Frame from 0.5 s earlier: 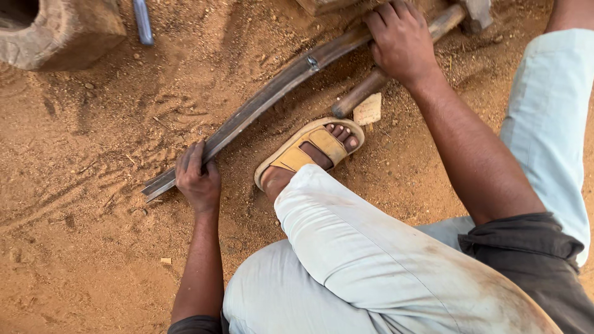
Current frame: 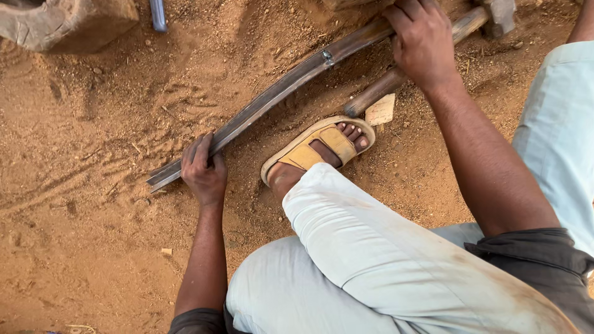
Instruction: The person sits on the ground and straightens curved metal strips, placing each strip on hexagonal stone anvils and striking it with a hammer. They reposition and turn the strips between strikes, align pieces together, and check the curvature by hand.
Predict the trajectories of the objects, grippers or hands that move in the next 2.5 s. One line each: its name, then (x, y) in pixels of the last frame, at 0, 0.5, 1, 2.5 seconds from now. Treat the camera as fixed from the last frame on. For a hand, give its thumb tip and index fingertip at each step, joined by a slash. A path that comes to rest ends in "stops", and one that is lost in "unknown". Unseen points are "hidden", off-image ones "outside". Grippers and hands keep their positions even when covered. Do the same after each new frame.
bunch of curved metal strips: (288, 83) (284, 86) (266, 98) (262, 102)
left hand: (209, 146)/(208, 133) (213, 146)/(208, 134) (197, 156)/(194, 146) (202, 157)/(194, 146)
right hand: (406, 20)/(390, 15) (402, 22)/(386, 17) (378, 34)/(365, 30) (333, 53)/(318, 52)

